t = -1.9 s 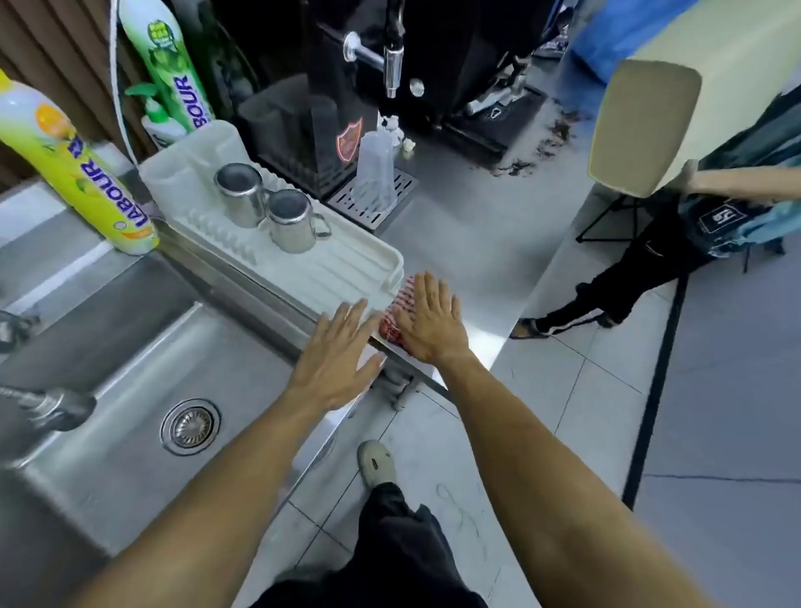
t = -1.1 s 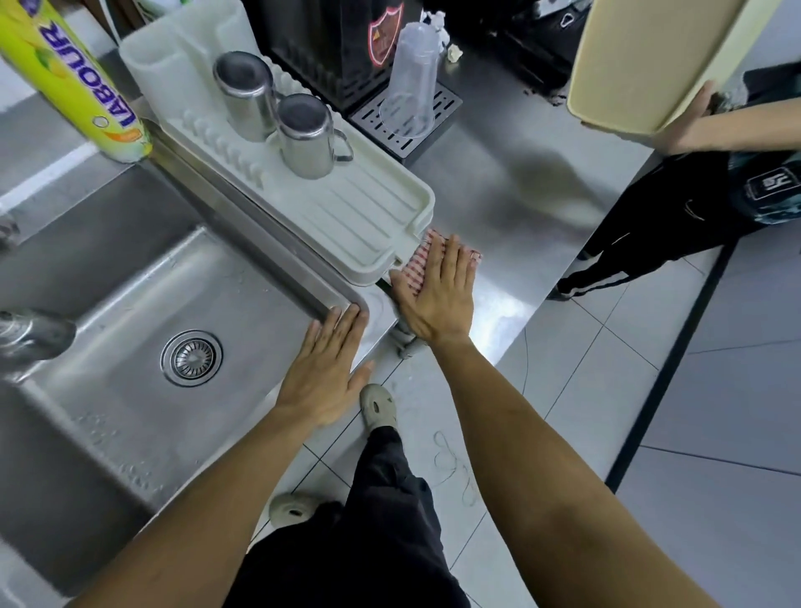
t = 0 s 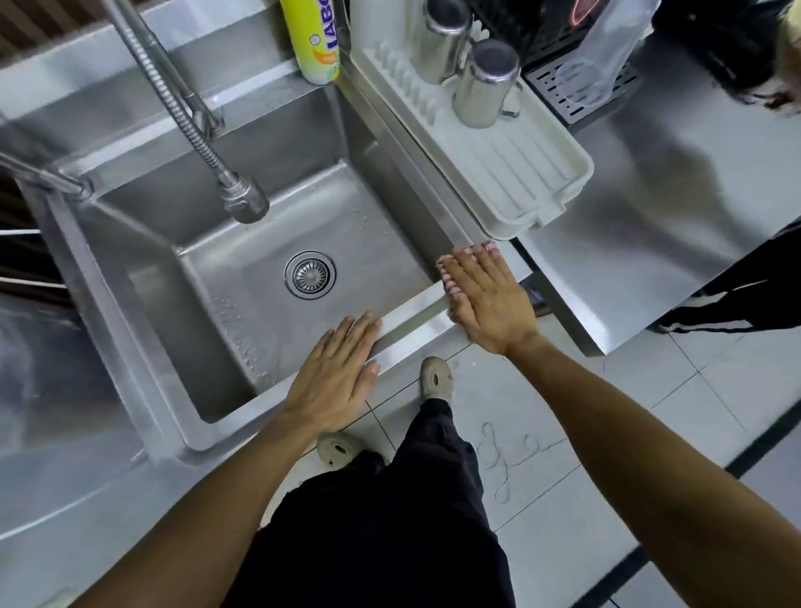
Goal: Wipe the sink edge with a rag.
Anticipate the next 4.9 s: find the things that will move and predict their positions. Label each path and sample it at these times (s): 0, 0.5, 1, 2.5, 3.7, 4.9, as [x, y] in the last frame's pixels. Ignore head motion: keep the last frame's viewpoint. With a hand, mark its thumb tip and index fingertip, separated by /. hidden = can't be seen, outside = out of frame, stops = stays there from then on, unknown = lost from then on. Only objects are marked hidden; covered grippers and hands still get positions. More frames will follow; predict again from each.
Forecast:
red and white checkered rag: [469, 270] [471, 275] [473, 274] [325, 364] [193, 447] [167, 417]
left hand: [372, 363]/[373, 322] [353, 373]/[352, 332] [345, 378]/[346, 336] [228, 416]/[210, 377] [136, 397]/[132, 358] [134, 351]/[130, 314]
right hand: [457, 291]/[450, 258] [467, 296]/[457, 260] [468, 294]/[464, 256] [302, 395]/[309, 350] [187, 493]/[175, 432] [154, 457]/[155, 400]

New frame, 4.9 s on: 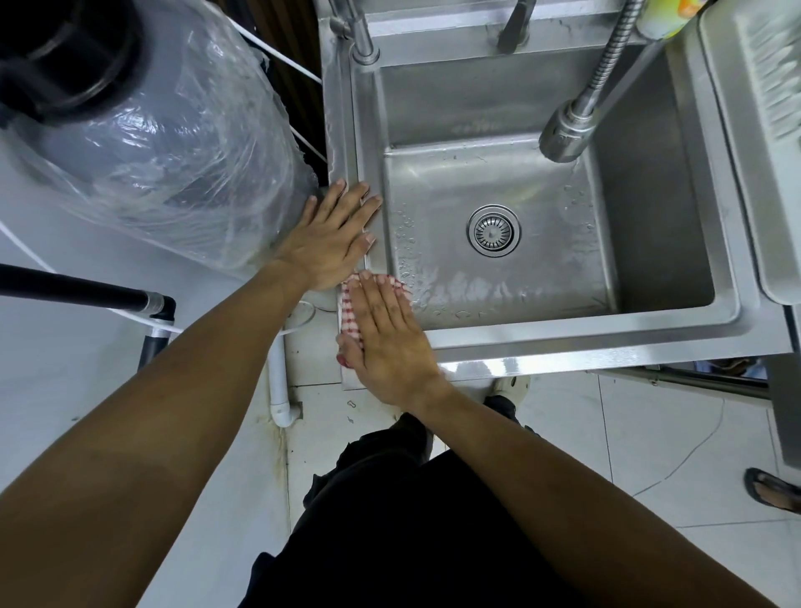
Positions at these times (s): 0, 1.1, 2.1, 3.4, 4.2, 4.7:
red and white checkered rag: [368, 305] [364, 283] [348, 87] [360, 81] [361, 71] [350, 57]
left hand: [367, 231]/[372, 194] [387, 319]/[379, 277] [372, 111]/[359, 78] [377, 99]/[359, 66] [376, 91]/[343, 48] [371, 70]/[337, 33]
right hand: [346, 335]/[363, 285] [438, 336]/[445, 320] [430, 343]/[435, 334] [375, 226]/[394, 213] [364, 159]/[370, 153] [432, 90]/[417, 89]

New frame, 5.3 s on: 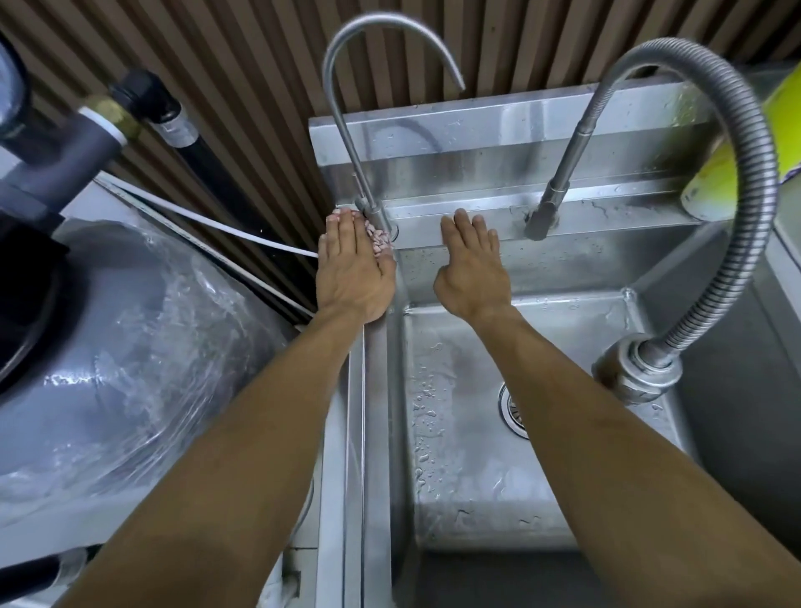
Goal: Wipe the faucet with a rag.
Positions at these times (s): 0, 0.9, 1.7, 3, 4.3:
red and white checkered rag: [360, 233] [359, 229] [297, 175] [362, 244] [370, 255]
left hand: [381, 247]/[350, 214] [368, 245]/[346, 212] [306, 183]/[304, 173] [395, 278]/[360, 236] [368, 358]/[336, 318]
right hand: [450, 270]/[450, 221] [362, 78]/[359, 108] [362, 84]/[360, 112] [363, 81]/[364, 114] [337, 288]/[348, 241]

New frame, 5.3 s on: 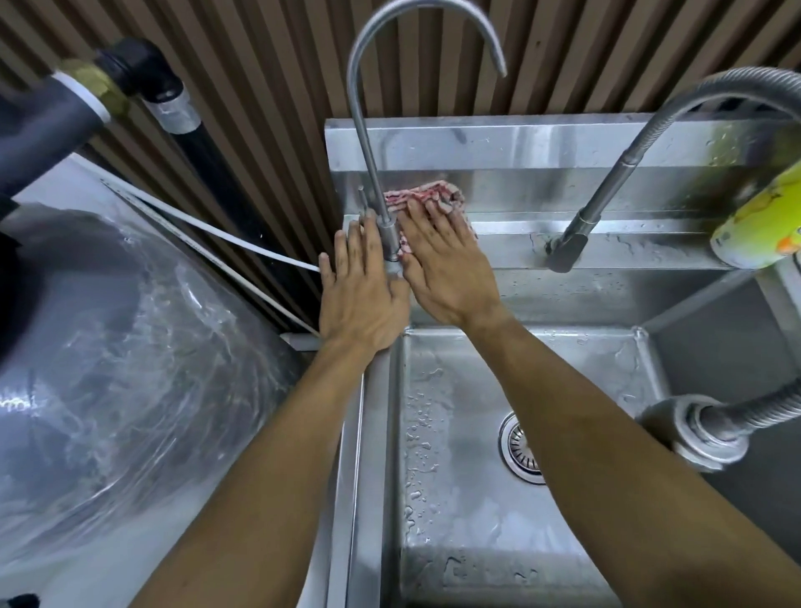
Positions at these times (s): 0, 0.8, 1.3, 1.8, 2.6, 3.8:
red and white checkered rag: [425, 211] [529, 215] [443, 123] [431, 127] [457, 220] [433, 227]
left hand: [394, 272]/[365, 217] [391, 264]/[356, 193] [376, 202]/[353, 161] [374, 198]/[349, 158] [366, 193]/[369, 156] [393, 290]/[379, 247]
right hand: [408, 252]/[406, 211] [487, 228]/[549, 209] [412, 155]/[429, 100] [393, 174]/[371, 125] [411, 225]/[460, 205] [415, 258]/[416, 228]

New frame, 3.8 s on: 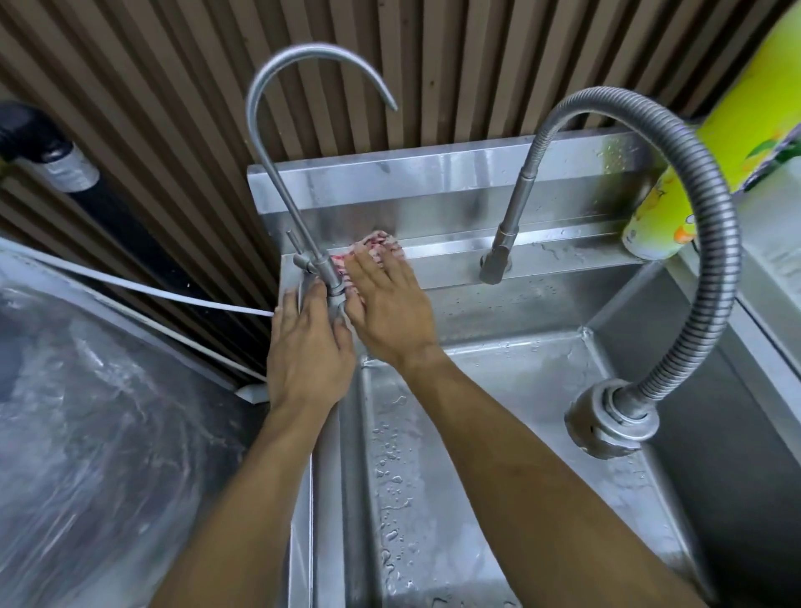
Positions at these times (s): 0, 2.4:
red and white checkered rag: [369, 257] [598, 233]
left hand: [337, 323]/[318, 282] [456, 280]/[448, 238]
right hand: [354, 289]/[354, 260] [565, 254]/[573, 212]

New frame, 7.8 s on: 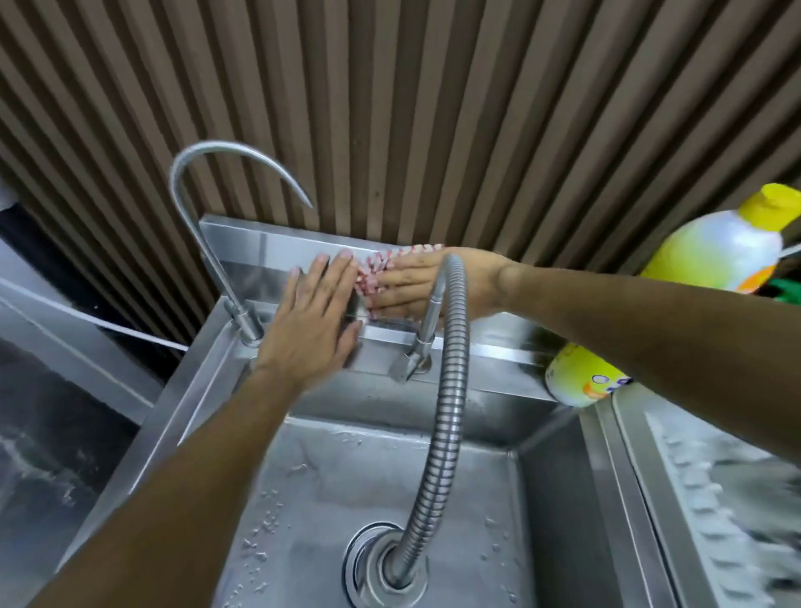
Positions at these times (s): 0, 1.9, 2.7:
red and white checkered rag: [390, 271] [453, 341] [500, 366]
left hand: [357, 317]/[347, 262] [366, 367]/[392, 337] [364, 411]/[379, 345]
right hand: [421, 308]/[380, 305] [430, 360]/[446, 325] [465, 391]/[478, 359]

